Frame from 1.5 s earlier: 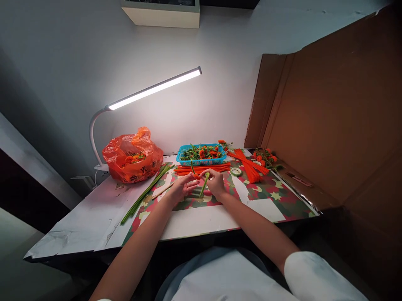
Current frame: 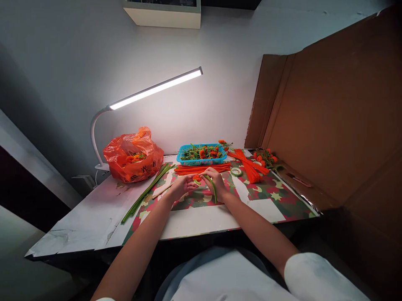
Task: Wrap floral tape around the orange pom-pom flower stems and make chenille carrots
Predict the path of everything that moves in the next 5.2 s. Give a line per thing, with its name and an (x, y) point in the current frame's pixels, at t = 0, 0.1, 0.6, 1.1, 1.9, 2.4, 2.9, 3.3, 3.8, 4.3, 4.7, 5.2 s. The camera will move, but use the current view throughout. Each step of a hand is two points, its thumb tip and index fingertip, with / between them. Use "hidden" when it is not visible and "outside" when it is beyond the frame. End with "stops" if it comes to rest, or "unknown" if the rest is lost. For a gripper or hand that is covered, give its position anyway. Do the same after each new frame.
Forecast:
left hand: (195, 179)/(199, 177) (197, 179)/(199, 181) (199, 180)/(198, 182) (197, 180)/(198, 181) (195, 176)/(198, 180) (198, 180)/(199, 181) (200, 185)/(199, 186) (201, 183)/(201, 181) (200, 182)/(199, 184) (199, 184)/(198, 188) (201, 184)/(202, 187) (198, 182)/(201, 182)
right hand: (201, 175)/(197, 178) (200, 176)/(196, 179) (197, 178)/(196, 182) (197, 181)/(195, 183) (194, 188)/(192, 181) (197, 181)/(197, 182) (200, 181)/(200, 184) (199, 182)/(198, 182) (199, 183)/(201, 183) (199, 184)/(201, 185) (200, 184)/(204, 191) (201, 182)/(201, 186)

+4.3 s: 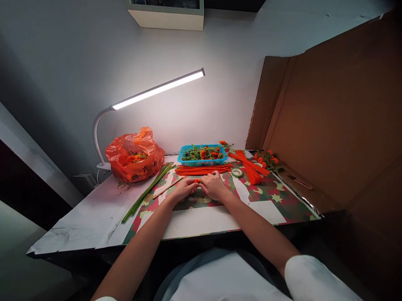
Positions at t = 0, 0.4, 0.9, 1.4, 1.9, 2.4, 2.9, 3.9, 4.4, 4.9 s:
left hand: (200, 184)/(199, 189) (201, 185)/(203, 188) (199, 183)/(202, 182) (198, 181)/(195, 187) (201, 182)/(201, 183) (202, 184)/(203, 182) (202, 184)/(204, 181) (202, 187)/(205, 182) (202, 185)/(204, 178) (199, 177)/(201, 181)
right hand: (200, 184)/(202, 185) (201, 184)/(205, 192) (202, 183)/(202, 187) (202, 182)/(198, 177) (201, 180)/(205, 186) (203, 186)/(203, 187) (202, 183)/(204, 186) (202, 184)/(203, 187) (203, 181)/(199, 184) (203, 180)/(201, 184)

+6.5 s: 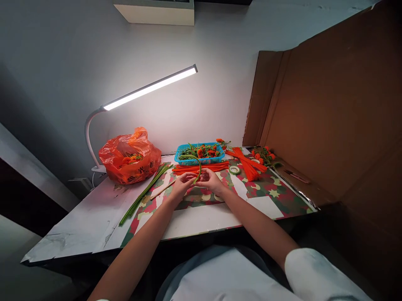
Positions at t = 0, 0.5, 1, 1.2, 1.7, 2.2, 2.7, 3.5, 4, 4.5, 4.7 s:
left hand: (197, 178)/(195, 176) (197, 178)/(194, 178) (202, 185)/(198, 181) (202, 184)/(200, 180) (197, 177)/(197, 179) (196, 176)/(196, 178) (198, 179)/(197, 180) (199, 178)/(197, 180) (197, 175)/(196, 181) stops
right hand: (195, 185)/(199, 173) (195, 187)/(197, 174) (197, 175)/(203, 178) (197, 177)/(204, 180) (196, 178)/(199, 181) (195, 181)/(199, 183) (195, 181)/(198, 185) (198, 180)/(198, 181) (198, 181)/(197, 182) (194, 176)/(196, 180) (193, 175)/(195, 179)

